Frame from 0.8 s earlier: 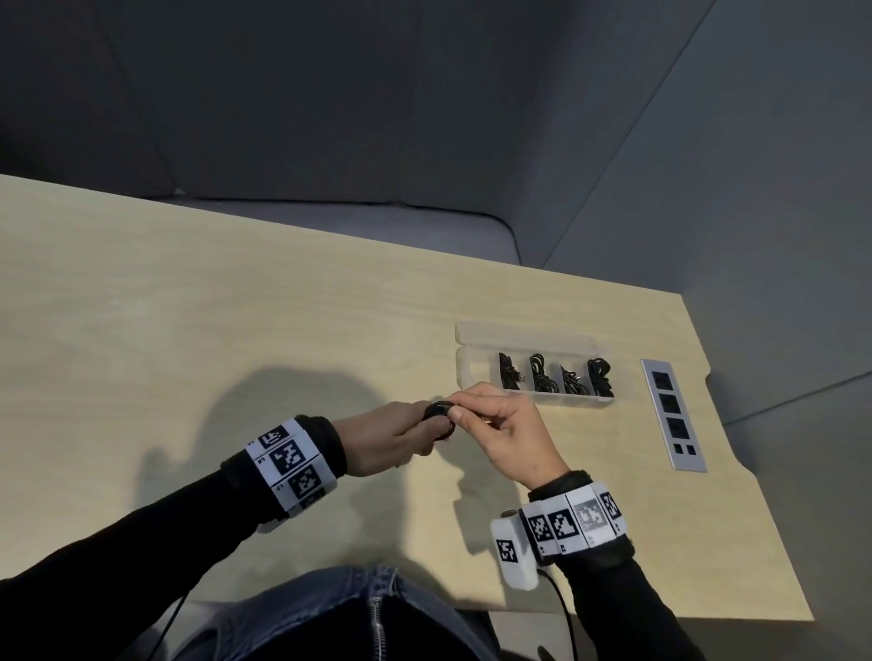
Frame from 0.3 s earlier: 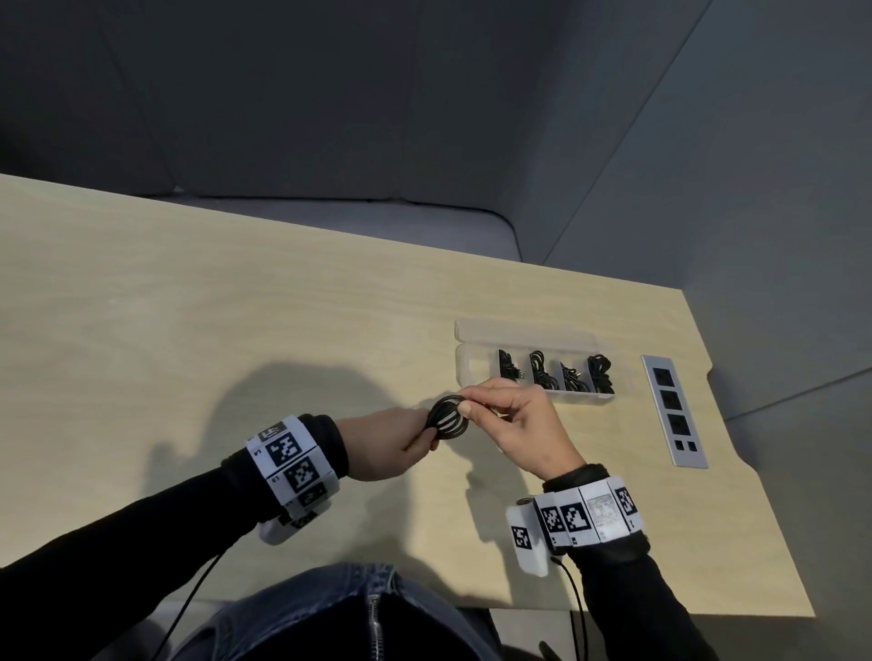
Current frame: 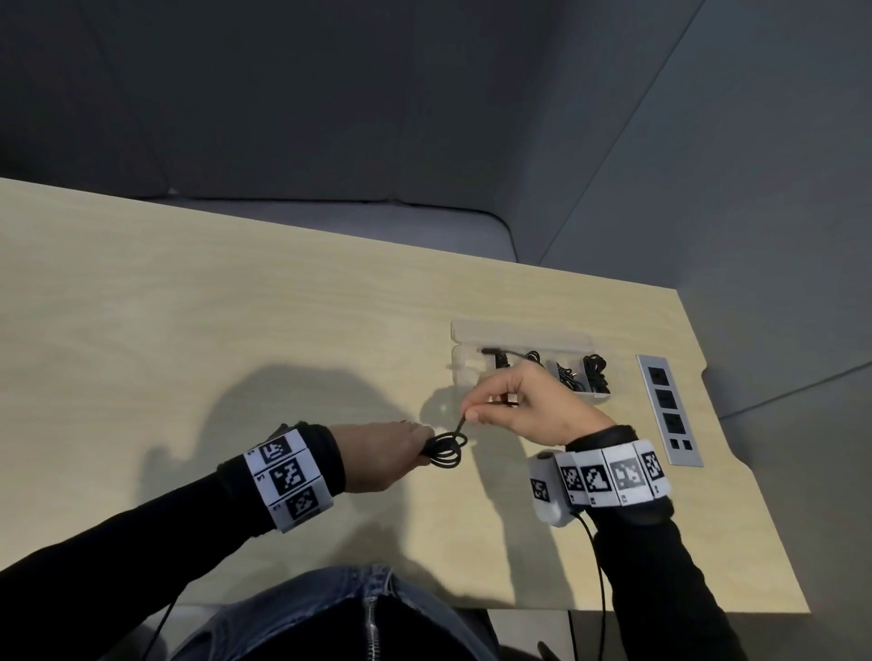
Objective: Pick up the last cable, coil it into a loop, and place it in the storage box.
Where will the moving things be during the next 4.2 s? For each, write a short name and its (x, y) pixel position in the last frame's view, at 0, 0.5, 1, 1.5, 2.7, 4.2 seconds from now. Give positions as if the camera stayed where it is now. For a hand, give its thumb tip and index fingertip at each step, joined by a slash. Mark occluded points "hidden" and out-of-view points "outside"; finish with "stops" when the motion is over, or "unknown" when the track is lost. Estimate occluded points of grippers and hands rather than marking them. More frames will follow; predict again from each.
black coiled cable: (444, 447) (429, 361) (436, 415) (458, 405) (453, 365) (478, 372)
left hand: (430, 454)/(420, 452) (417, 373)/(408, 379) (408, 403)/(410, 406) (445, 416)/(435, 412) (445, 378)/(432, 388) (326, 437)/(333, 405)
right hand: (465, 414)/(458, 412) (442, 402)/(427, 400) (435, 394)/(434, 399) (452, 390)/(452, 389) (461, 388)/(448, 380) (472, 350)/(482, 348)

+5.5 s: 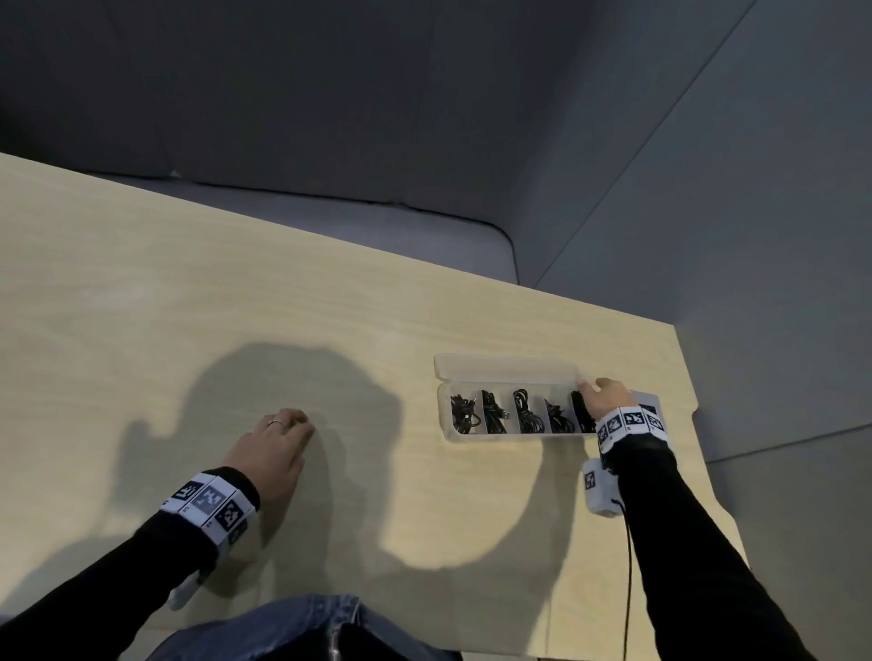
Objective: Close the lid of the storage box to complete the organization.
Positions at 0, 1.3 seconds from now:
clear plastic storage box with hinged lid: (515, 406) (414, 466)
left hand: (301, 452)/(312, 424) (350, 433)/(365, 403)
right hand: (580, 380)/(599, 384) (499, 459)/(491, 455)

